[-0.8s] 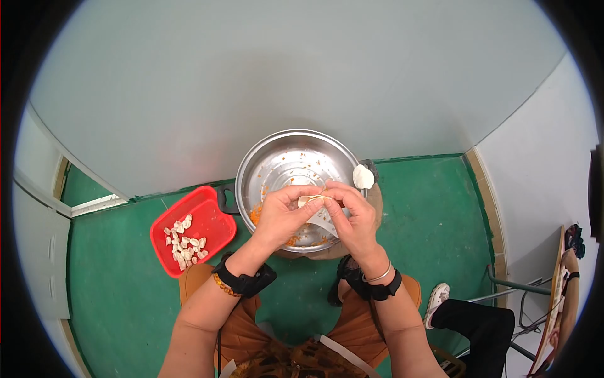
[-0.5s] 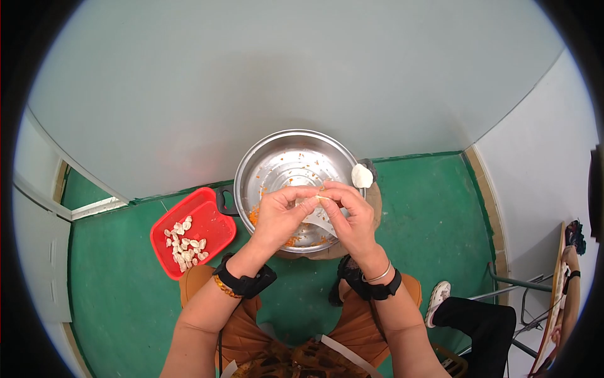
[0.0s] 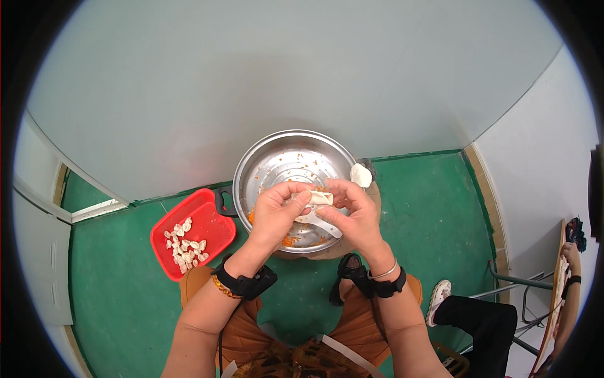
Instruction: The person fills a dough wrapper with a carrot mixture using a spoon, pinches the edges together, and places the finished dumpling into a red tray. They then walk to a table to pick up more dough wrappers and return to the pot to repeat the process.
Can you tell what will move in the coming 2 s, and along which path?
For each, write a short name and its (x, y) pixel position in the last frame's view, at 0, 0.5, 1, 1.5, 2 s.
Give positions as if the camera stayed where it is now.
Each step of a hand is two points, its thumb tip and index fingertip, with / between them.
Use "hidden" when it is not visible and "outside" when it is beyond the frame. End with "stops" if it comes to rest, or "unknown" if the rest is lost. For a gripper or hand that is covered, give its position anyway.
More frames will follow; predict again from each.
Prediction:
left hand: (307, 193)/(311, 189) (308, 193)/(312, 190) (309, 195)/(313, 191) (314, 199)/(317, 190) (316, 203)/(318, 195)
right hand: (321, 209)/(328, 186) (327, 203)/(329, 196) (329, 204)/(331, 199) (328, 203)/(330, 194) (324, 206)/(327, 192)

